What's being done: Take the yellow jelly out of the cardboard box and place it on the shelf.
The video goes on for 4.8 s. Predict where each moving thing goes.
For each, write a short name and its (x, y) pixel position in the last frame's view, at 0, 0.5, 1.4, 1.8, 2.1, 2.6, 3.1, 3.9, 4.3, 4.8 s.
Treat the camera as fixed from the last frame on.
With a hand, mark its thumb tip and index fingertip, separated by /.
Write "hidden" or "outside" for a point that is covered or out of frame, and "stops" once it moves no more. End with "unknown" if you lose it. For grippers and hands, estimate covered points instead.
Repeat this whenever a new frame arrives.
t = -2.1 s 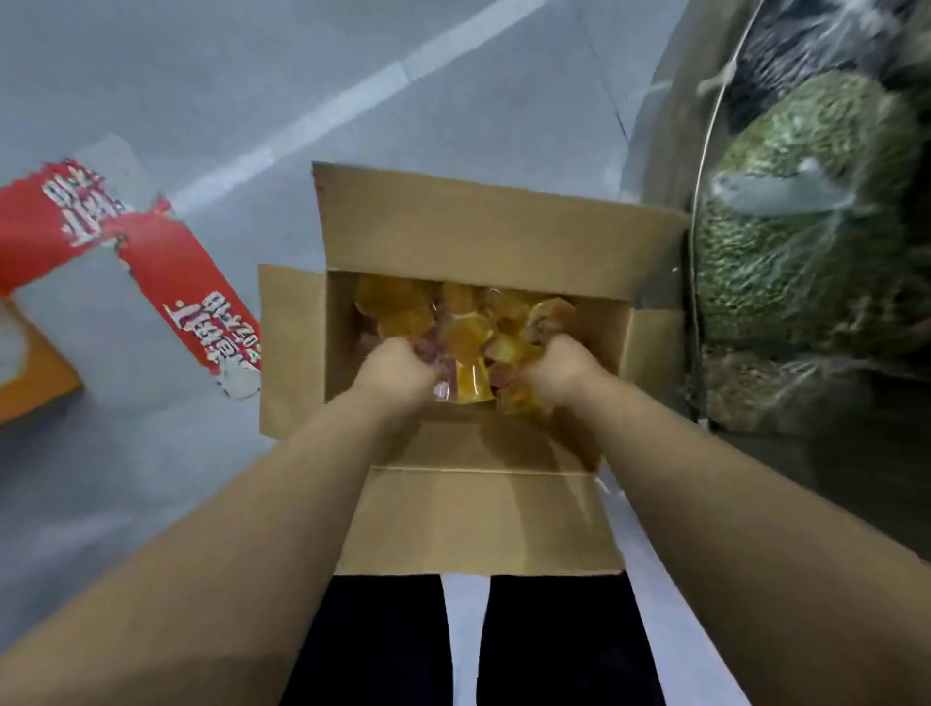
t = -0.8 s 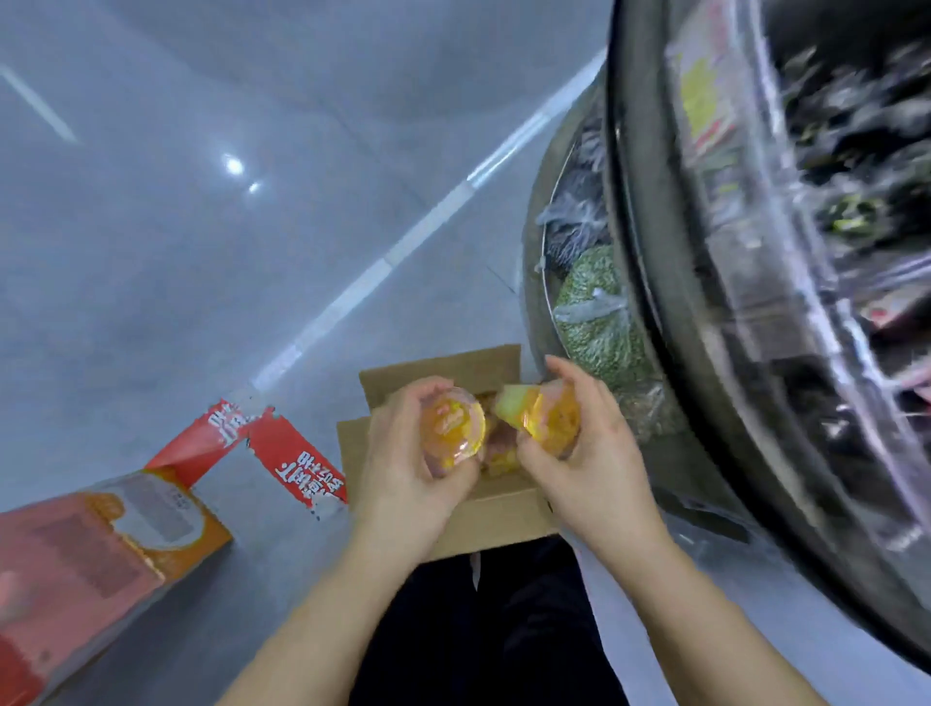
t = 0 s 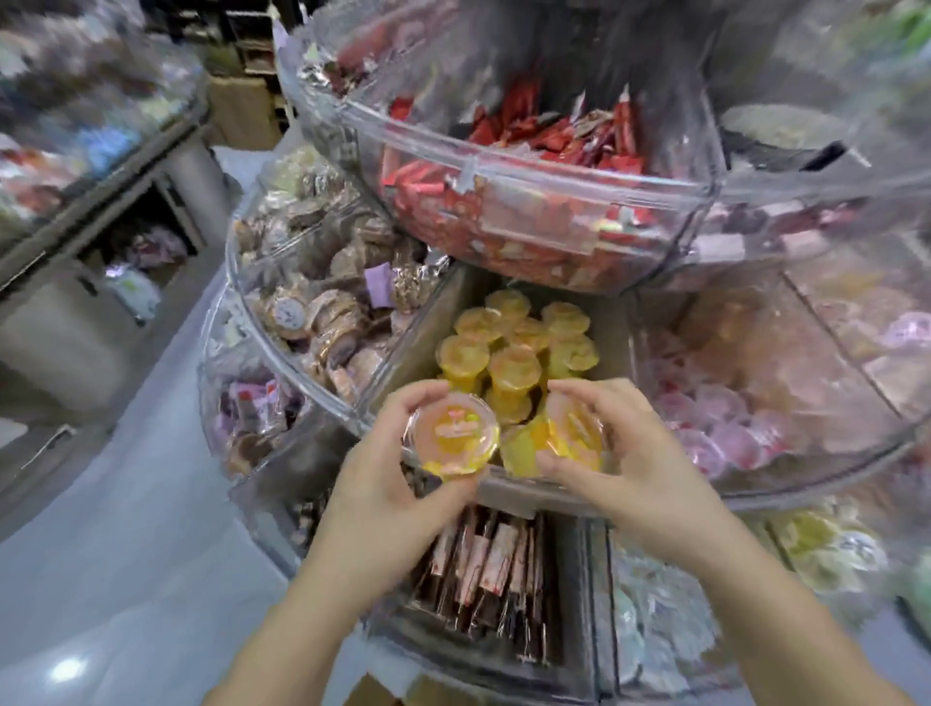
yellow jelly cup: (454, 434) (456, 390) (450, 391) (439, 396) (435, 397) (435, 389) (435, 385) (428, 397) stops
yellow jelly cup: (570, 432) (560, 385) (566, 387) (566, 393) (573, 385) stops
left hand: (490, 476)/(466, 392) (458, 422)/(461, 358) (442, 417)/(453, 362) (431, 417)/(451, 359) (427, 413)/(446, 369) (411, 414)/(411, 404) (418, 414)/(420, 399) (254, 511)/(254, 503) outside outside
right hand: (528, 466)/(534, 387) (574, 409)/(548, 365) (601, 450)/(586, 417) (536, 420)/(542, 383) (456, 422)/(442, 372) (449, 411)/(454, 387) (446, 407)/(441, 390) (287, 585)/(277, 586) outside outside

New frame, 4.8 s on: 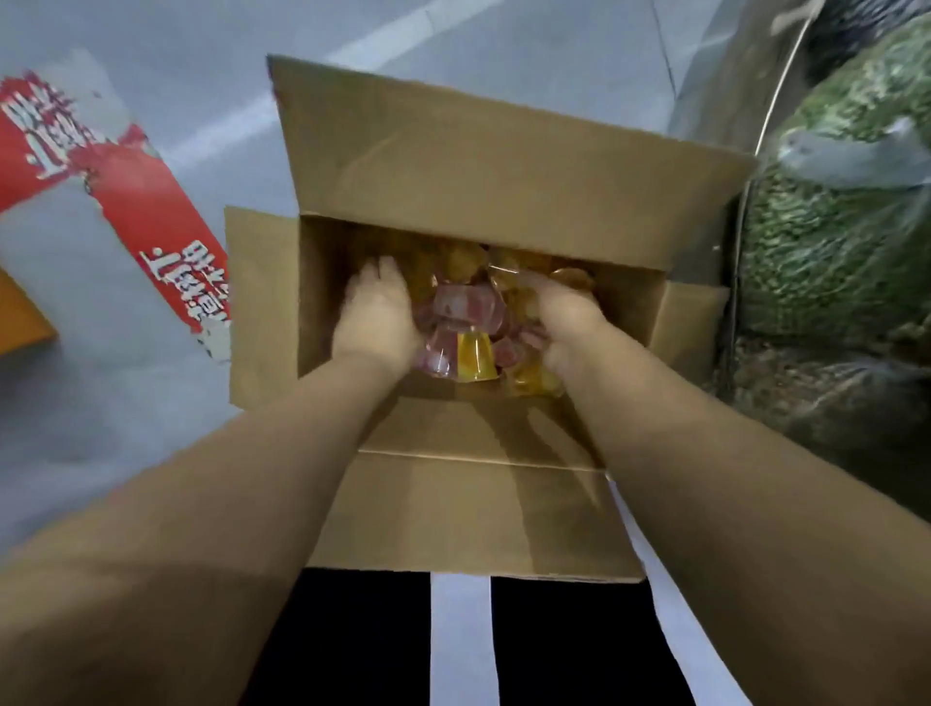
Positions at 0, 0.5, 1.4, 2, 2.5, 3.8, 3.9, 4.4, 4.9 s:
left hand: (414, 336)/(377, 263) (417, 284)/(414, 253) unknown
right hand: (506, 268)/(517, 289) (554, 268)/(538, 292) unknown

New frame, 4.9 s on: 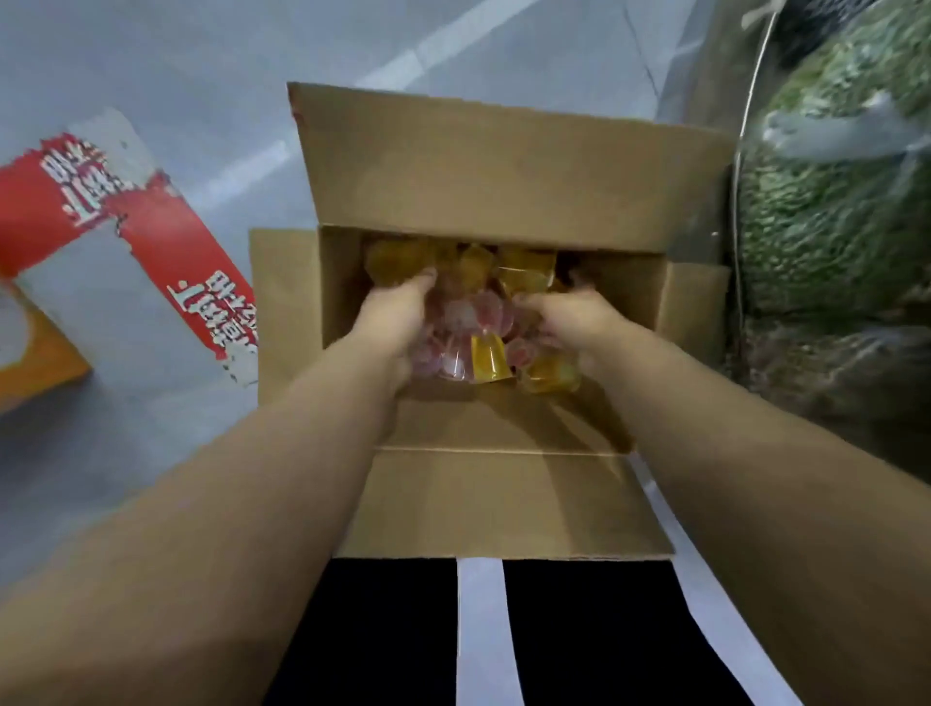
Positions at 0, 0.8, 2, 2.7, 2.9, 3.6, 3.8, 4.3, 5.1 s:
yellow jelly cup: (399, 262) (494, 474) hidden hidden hidden hidden hidden hidden hidden
left hand: (436, 274)/(441, 284) (562, 517)/(543, 340) unknown
right hand: (510, 299)/(529, 295) (756, 341)/(710, 332) unknown

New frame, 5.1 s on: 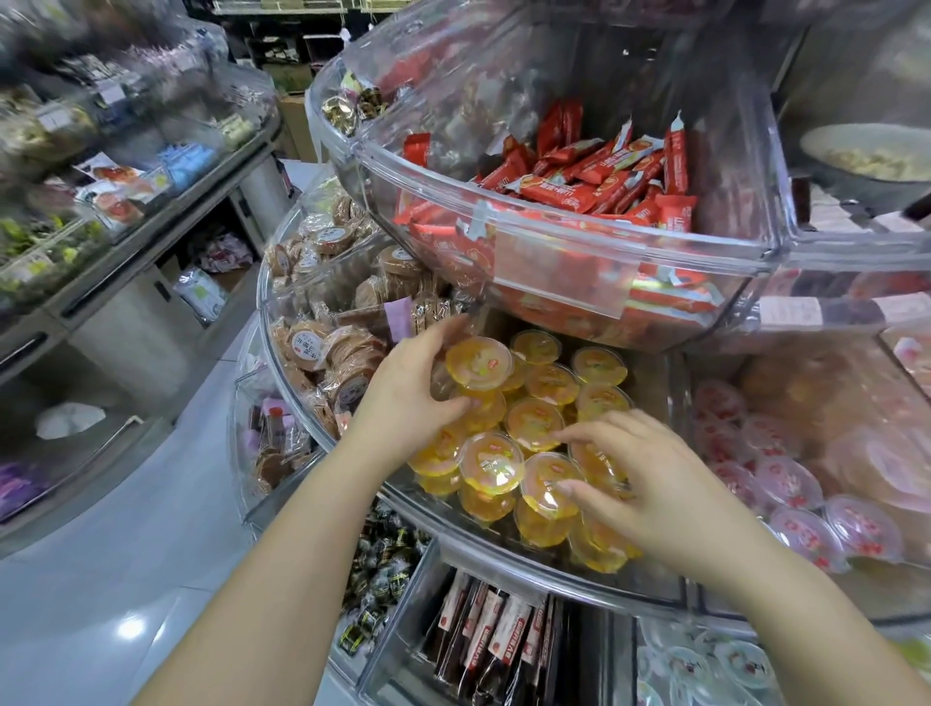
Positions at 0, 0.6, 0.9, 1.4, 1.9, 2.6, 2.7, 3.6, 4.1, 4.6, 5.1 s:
yellow jelly cup: hidden hidden hidden hidden hidden outside outside outside outside (289, 686) (546, 412)
yellow jelly cup: hidden hidden hidden hidden hidden hidden hidden outside outside (488, 672) (658, 422)
left hand: (477, 404)/(470, 316) (497, 413)/(464, 347) (492, 415)/(473, 338) (490, 420)/(471, 342) (278, 573)/(269, 557) outside outside outside outside (397, 698)/(356, 568) (595, 465)/(561, 366)
right hand: (550, 485)/(543, 436) (547, 487)/(539, 436) (538, 489)/(528, 442) (537, 493)/(528, 443) (345, 679)/(332, 642) outside outside outside outside outside/(454, 565) (640, 465)/(630, 381)

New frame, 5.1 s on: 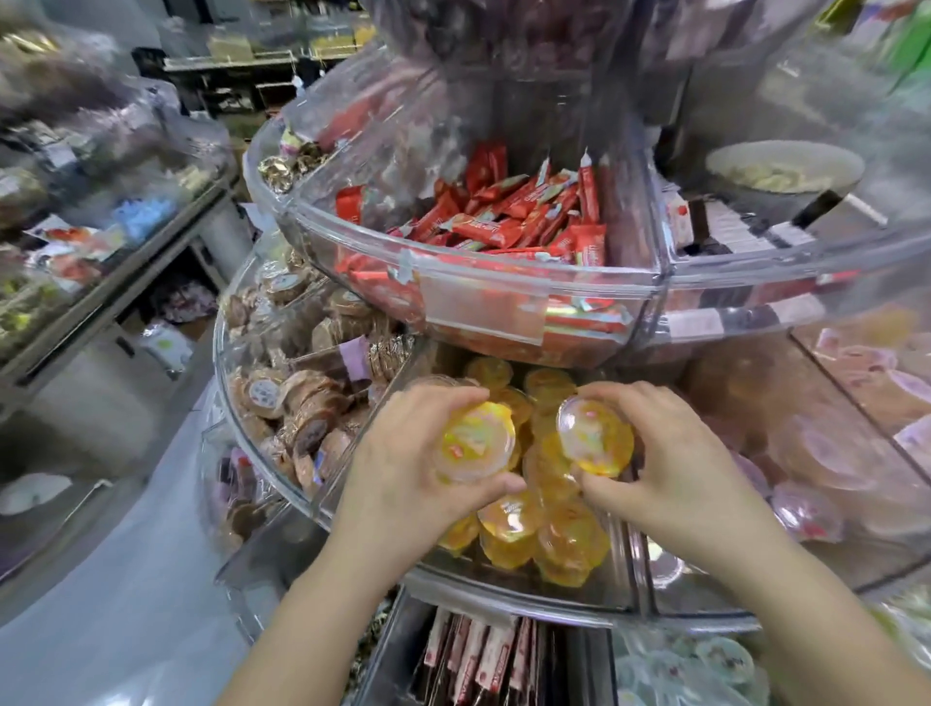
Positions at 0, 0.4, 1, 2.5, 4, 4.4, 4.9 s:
yellow jelly cup: (474, 441) (498, 427) (504, 425) (488, 410) stops
yellow jelly cup: (592, 435) (590, 430) (575, 427) (564, 427) stops
left hand: (530, 484)/(493, 393) (492, 463)/(536, 400) (501, 455)/(543, 391) (444, 433)/(437, 370) outside outside outside
right hand: (581, 478)/(564, 399) (580, 470)/(565, 401) (569, 472)/(562, 392) (532, 457)/(546, 380) outside outside outside

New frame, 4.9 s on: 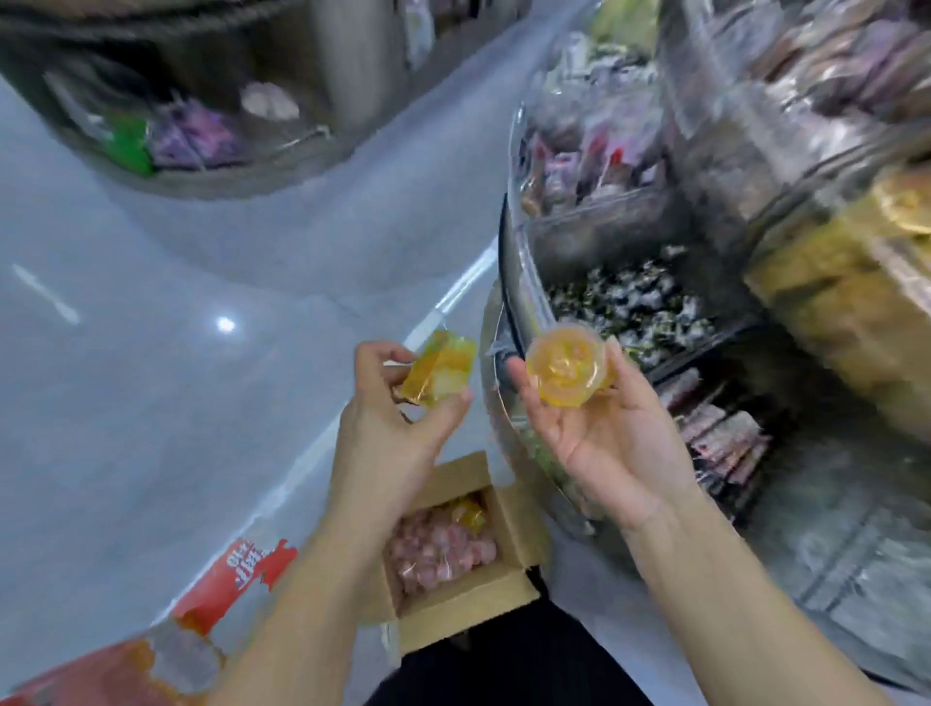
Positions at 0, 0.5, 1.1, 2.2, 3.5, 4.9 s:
yellow jelly cup: (439, 368) outside outside outside outside hidden
yellow jelly cup: (566, 365) outside outside outside outside hidden
left hand: (469, 396)/(423, 360) outside outside outside outside (460, 518)/(453, 501)
right hand: (602, 334)/(550, 337) outside outside outside outside (464, 501)/(461, 518)

